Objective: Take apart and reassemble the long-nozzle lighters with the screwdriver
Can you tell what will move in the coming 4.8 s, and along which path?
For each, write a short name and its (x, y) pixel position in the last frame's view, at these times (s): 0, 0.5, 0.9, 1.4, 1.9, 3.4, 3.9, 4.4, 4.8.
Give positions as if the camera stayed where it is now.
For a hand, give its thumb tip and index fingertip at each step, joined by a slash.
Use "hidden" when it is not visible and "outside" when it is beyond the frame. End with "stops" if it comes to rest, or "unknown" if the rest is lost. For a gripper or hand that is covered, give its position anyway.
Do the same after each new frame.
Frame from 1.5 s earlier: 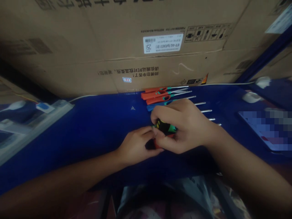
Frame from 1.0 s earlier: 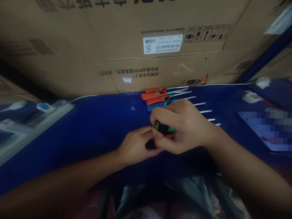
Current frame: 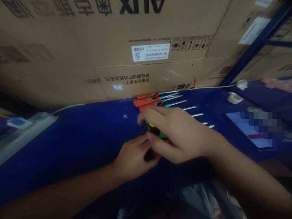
black and yellow screwdriver: (153, 130) (157, 127) (159, 134) (159, 132) (158, 130) (158, 127) (157, 129) stops
red long-nozzle lighter: (159, 152) (163, 149) (159, 150) (157, 148) (157, 147) (159, 146) (156, 147) (157, 148) (159, 146)
right hand: (149, 136)/(146, 130) (152, 133)/(149, 128) (154, 137)/(148, 132) (154, 136)/(149, 130) (151, 134)/(148, 127) (154, 132)/(151, 126) (154, 134)/(150, 128) (154, 134)/(150, 129) (155, 137)/(149, 129)

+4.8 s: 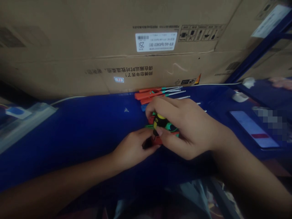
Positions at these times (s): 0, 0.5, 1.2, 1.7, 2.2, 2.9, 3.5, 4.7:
black and yellow screwdriver: (158, 123) (158, 119) (161, 125) (174, 120) (176, 114) (192, 86) (213, 79) hidden
red long-nozzle lighter: (160, 141) (158, 141) (167, 138) (164, 139) (172, 138) (176, 137) stops
left hand: (157, 144)/(155, 142) (157, 144)/(155, 142) (157, 144)/(155, 142) (158, 147)/(153, 144) (155, 144)/(155, 144) (155, 139)/(149, 140) (153, 136)/(145, 143) (136, 112)/(133, 115)
right hand: (158, 131)/(151, 123) (155, 126)/(151, 118) (158, 134)/(150, 125) (166, 126)/(164, 122) (169, 116)/(169, 115) (182, 89)/(183, 87) (206, 79)/(210, 80) unknown

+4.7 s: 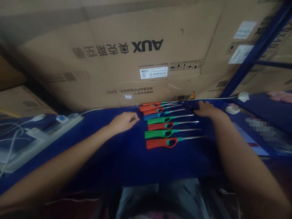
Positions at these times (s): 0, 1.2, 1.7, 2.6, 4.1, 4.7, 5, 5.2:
red long-nozzle lighter: (170, 142) (164, 141) (150, 147) (157, 147) stops
green long-nozzle lighter: (167, 133) (167, 133) (167, 133) (165, 134) (161, 131) (159, 134) (146, 129) (152, 134)
left hand: (139, 121)/(137, 123) (155, 148)/(156, 142) (145, 150)/(139, 154) (151, 140)/(151, 141) (161, 137)/(155, 136) (156, 137)/(145, 140) (146, 132)/(138, 138) (153, 137)/(147, 140)

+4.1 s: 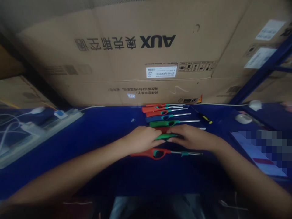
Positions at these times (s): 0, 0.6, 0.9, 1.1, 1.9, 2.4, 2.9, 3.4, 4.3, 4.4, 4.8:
green long-nozzle lighter: (164, 137) (162, 141) (149, 133) (154, 139) (159, 143) stops
red long-nozzle lighter: (163, 130) (163, 130) (163, 130) (163, 130) (164, 131) (160, 138) (161, 138) (161, 147) (146, 140) (147, 139) (157, 136)
left hand: (164, 143)/(157, 141) (159, 143)/(147, 145) (149, 138)/(139, 142) (155, 143)/(148, 145) (161, 137)/(160, 129) (157, 144)/(154, 141) (162, 146)/(155, 135) (161, 158)/(158, 157) (145, 147)/(135, 151) (147, 144)/(136, 149) (160, 140)/(148, 143)
right hand: (170, 141)/(167, 138) (170, 142)/(173, 144) (172, 132)/(172, 133) (176, 133)/(178, 134) (170, 132)/(171, 129) (166, 139)/(171, 139) (169, 136)/(167, 136) (164, 151)/(169, 152) (171, 141)/(175, 144) (172, 141)/(177, 144) (173, 140)/(180, 145)

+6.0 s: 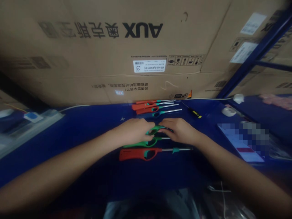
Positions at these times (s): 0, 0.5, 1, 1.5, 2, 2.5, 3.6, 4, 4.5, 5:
green long-nozzle lighter: (155, 130) (140, 126) (152, 122) stops
blue long-nozzle lighter: (156, 114) (156, 114) (159, 114) (158, 116) (160, 115) (153, 120) (153, 115) (151, 117) stops
left hand: (150, 136)/(146, 133) (141, 134)/(133, 131) (155, 122)/(153, 121) (157, 119)/(156, 114) (157, 115)/(159, 112) (148, 122)/(149, 122) (152, 113)/(150, 114) (148, 111)/(150, 110) (151, 110)/(152, 110) (152, 111)/(154, 109)
right hand: (160, 129)/(159, 127) (162, 119)/(158, 122) (167, 114)/(163, 112) (165, 116)/(165, 115) (165, 116)/(163, 114) (160, 122)/(160, 124) (168, 120)/(164, 112) (170, 121)/(166, 121) (171, 114)/(167, 110) (169, 115)/(166, 109)

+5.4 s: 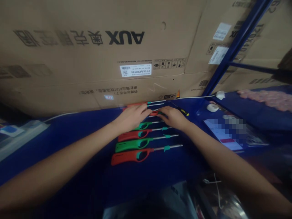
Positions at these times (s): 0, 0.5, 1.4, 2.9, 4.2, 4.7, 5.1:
orange-red long-nozzle lighter: (153, 113) (144, 132) (144, 115) (140, 115) stops
orange-red long-nozzle lighter: (140, 108) (140, 108) hidden (143, 130) (143, 113) stops
orange-red long-nozzle lighter: (141, 106) (141, 106) (141, 106) (141, 106) (141, 105) (146, 102) (146, 129)
left hand: (141, 116)/(149, 113) (148, 137)/(139, 137) (143, 118)/(138, 121) (140, 132)/(138, 135) (138, 110)/(139, 107) (142, 109)/(143, 102) (148, 131)/(141, 134)
right hand: (158, 115)/(156, 113) (152, 133)/(152, 133) (159, 116)/(156, 110) (152, 128)/(152, 127) (157, 121)/(151, 113) (157, 115)/(155, 102) (150, 129)/(155, 129)

